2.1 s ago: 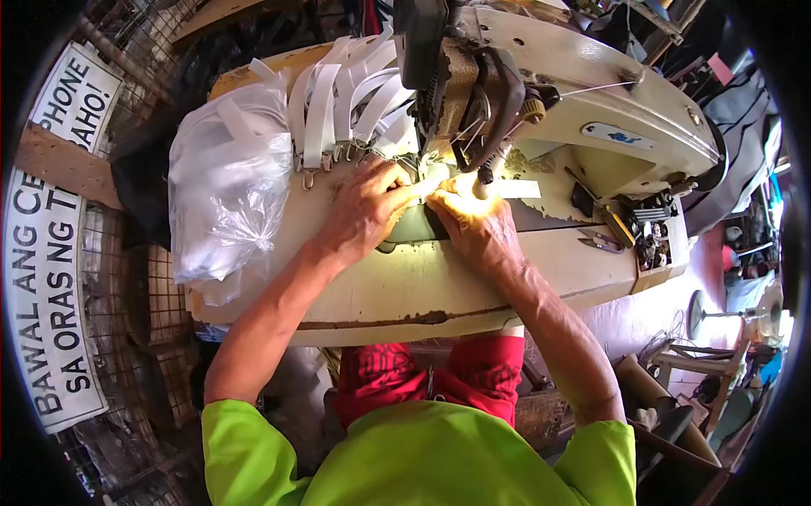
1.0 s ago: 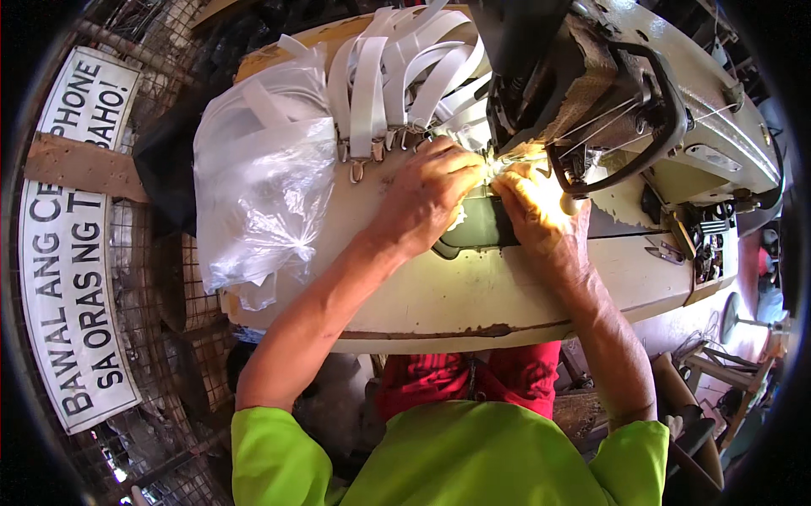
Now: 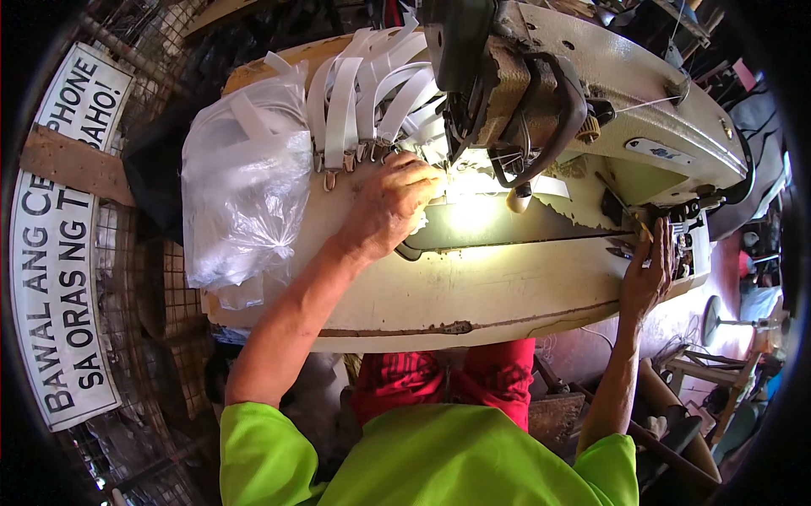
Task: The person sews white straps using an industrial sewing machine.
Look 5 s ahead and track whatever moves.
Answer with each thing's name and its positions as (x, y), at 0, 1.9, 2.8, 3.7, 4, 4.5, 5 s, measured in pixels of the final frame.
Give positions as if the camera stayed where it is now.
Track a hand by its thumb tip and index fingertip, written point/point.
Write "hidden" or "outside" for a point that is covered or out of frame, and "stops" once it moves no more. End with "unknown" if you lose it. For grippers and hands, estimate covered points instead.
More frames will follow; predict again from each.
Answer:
white fabric strap: (499, 185) (517, 172) (509, 166) (504, 167) stops
right hand: (648, 237)/(662, 219) (469, 194)/(477, 182) (759, 165)/(760, 150) (734, 206)/(730, 196) (653, 241)/(667, 221) (656, 239)/(676, 218) (746, 138)/(746, 123)

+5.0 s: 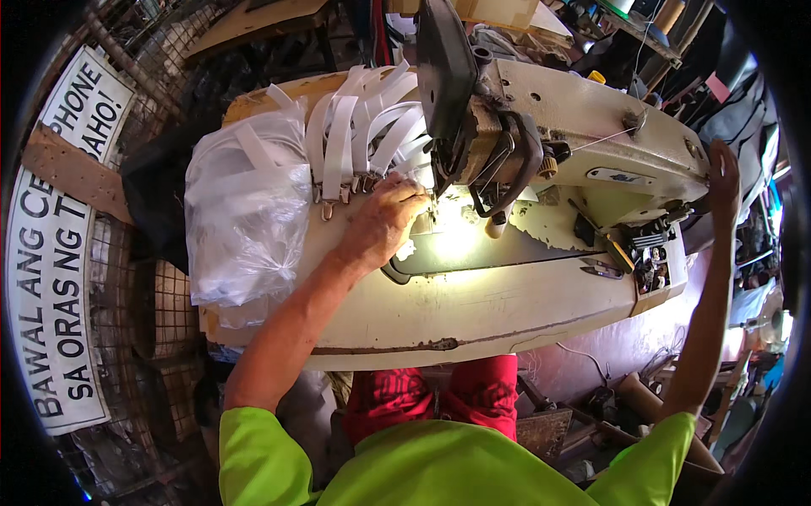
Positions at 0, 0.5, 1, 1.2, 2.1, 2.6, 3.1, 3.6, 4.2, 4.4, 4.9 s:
white fabric strap: (482, 199) (421, 168) (414, 151) (407, 147) (409, 153) (409, 153) (409, 153) (409, 153) hidden hidden hidden
white fabric strap: hidden hidden hidden hidden hidden hidden hidden hidden (362, 326) (443, 342) (546, 287)
left hand: (415, 215)/(430, 202) (421, 210)/(420, 195) (417, 209)/(424, 190) (395, 187)/(398, 168) (333, 313)/(333, 298) (254, 270)/(248, 256) (256, 280)/(244, 270) (257, 252)/(248, 236) (338, 429)/(338, 422) (337, 392)/(333, 382) (267, 388)/(257, 380)
right hand: (715, 150)/(716, 136) (702, 220)/(707, 210) (714, 175)/(715, 167) (707, 161)/(707, 142) (539, 266)/(537, 256) (540, 265)/(542, 256) (540, 266)/(540, 258) (541, 266)/(541, 257) (422, 394)/(399, 388) (455, 349)/(444, 332) (547, 258)/(541, 265)

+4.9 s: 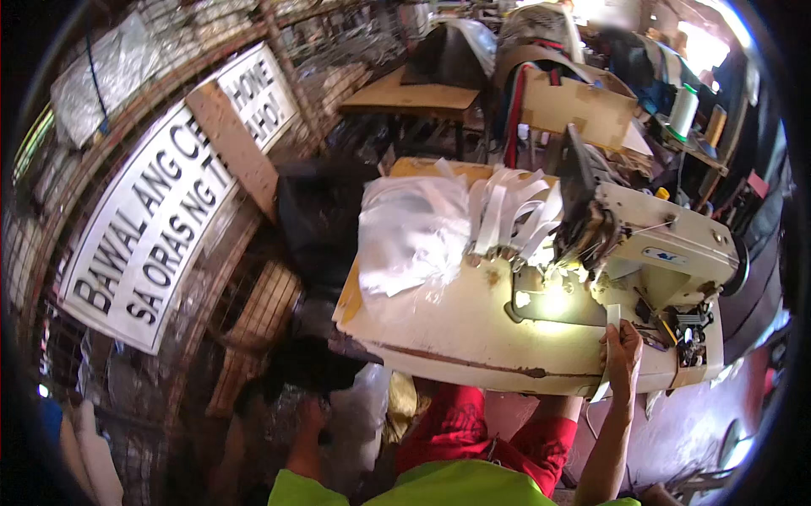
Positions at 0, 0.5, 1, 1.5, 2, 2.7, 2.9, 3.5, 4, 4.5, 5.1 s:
white fabric strap: (610, 348) (609, 347) (607, 349) (608, 347) (602, 350) (587, 360) (588, 361) (590, 358) (552, 356) (512, 308) (512, 320)
small metal snap hook: hidden hidden hidden hidden (533, 315) (542, 297) stops
left hand: (323, 408)/(317, 398) (310, 412)/(300, 406) (293, 405)/(289, 401) (488, 339)/(497, 330) (518, 311)/(514, 298) (539, 292)/(539, 287) (536, 295)/(538, 289) (542, 306)/(547, 298) (541, 305)/(544, 296) (546, 306)/(552, 305) (551, 304)/(553, 300)
right hand: (614, 325)/(608, 332) (612, 325)/(608, 323) (612, 327)/(608, 321) (610, 327)/(608, 318) (606, 326)/(603, 323) (552, 309)/(556, 309) (552, 311)/(557, 311) (548, 318)/(555, 313) (568, 309)/(562, 304) (559, 310)/(557, 311) (559, 311)/(551, 307)

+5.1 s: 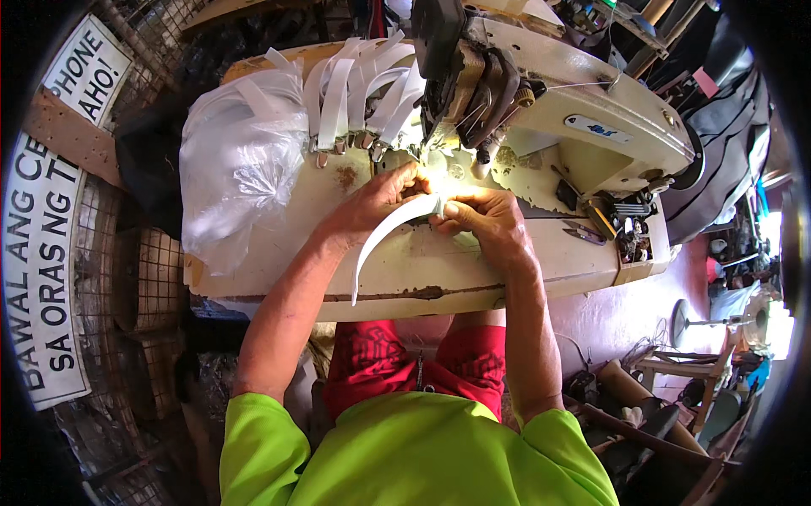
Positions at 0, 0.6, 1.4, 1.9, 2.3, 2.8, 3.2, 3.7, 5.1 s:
white fabric strap: (384, 229) (398, 228) (486, 250) (487, 244) (497, 221) (500, 157) (465, 171) (492, 178) (492, 171)
left hand: (433, 200)/(438, 192) (440, 201)/(447, 188) (438, 210)/(432, 204) (436, 206)/(428, 201) (435, 197)/(429, 194) (412, 185)/(424, 177) (405, 188)/(427, 178) (404, 190)/(431, 176) (400, 185)/(415, 170)
right hand: (447, 208)/(437, 201) (453, 201)/(443, 196) (445, 210)/(441, 204) (445, 216)/(439, 203) (448, 208)/(444, 205) (432, 177)/(435, 176) (440, 187)/(447, 192) (437, 198)/(440, 192) (440, 183)/(437, 175)

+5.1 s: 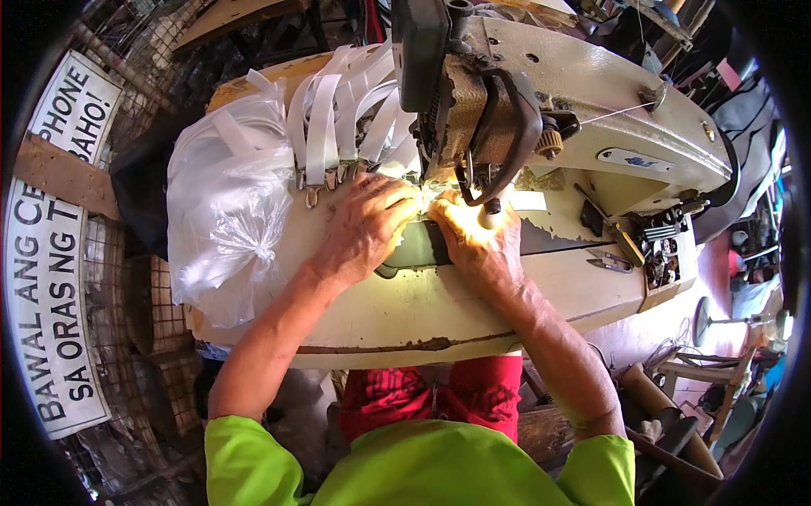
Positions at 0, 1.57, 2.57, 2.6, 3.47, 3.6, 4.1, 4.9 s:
white fabric strap: (507, 200) (475, 202) (400, 115) (400, 115) (401, 104) stops
left hand: (402, 219)/(417, 203) (409, 213)/(416, 208) (404, 208)/(415, 196) (404, 209)/(415, 195) (404, 208)/(420, 192) (406, 211)/(421, 196) (408, 204)/(417, 189) (412, 198)/(412, 178)
right hand: (447, 215)/(443, 208) (559, 239)/(568, 220) (580, 223)/(581, 207) (607, 228)/(611, 210) (641, 247)/(647, 237) (640, 247)/(648, 236) (736, 154)/(742, 145) (730, 183)/(736, 166)

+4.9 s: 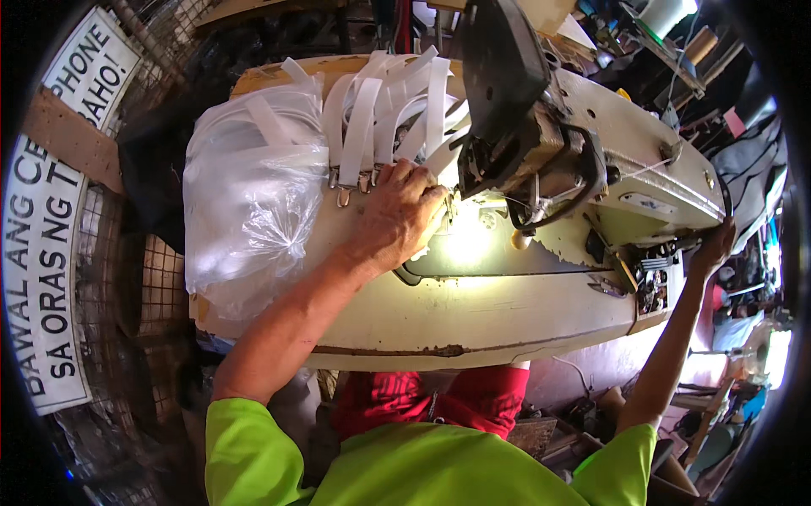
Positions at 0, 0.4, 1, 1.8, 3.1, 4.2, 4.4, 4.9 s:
white fabric strap: (436, 116) (435, 114) (424, 128) (424, 128) hidden hidden hidden hidden
white fabric strap: hidden hidden hidden hidden (341, 331) (552, 262) (548, 267) (543, 273)
left hand: (436, 210)/(439, 192) (398, 176)/(402, 157) (384, 182)/(376, 145) (271, 230)/(262, 201) (336, 431)/(334, 415) (235, 377)/(227, 369) (237, 378)/(233, 374) (218, 376)/(217, 375)
right hand: (722, 223)/(730, 208) (721, 195)/(720, 175) (663, 273)/(678, 256) (569, 282)/(572, 273) (398, 398)/(371, 388) (541, 266)/(550, 254) (539, 272)/(547, 256) (539, 273)/(549, 259)

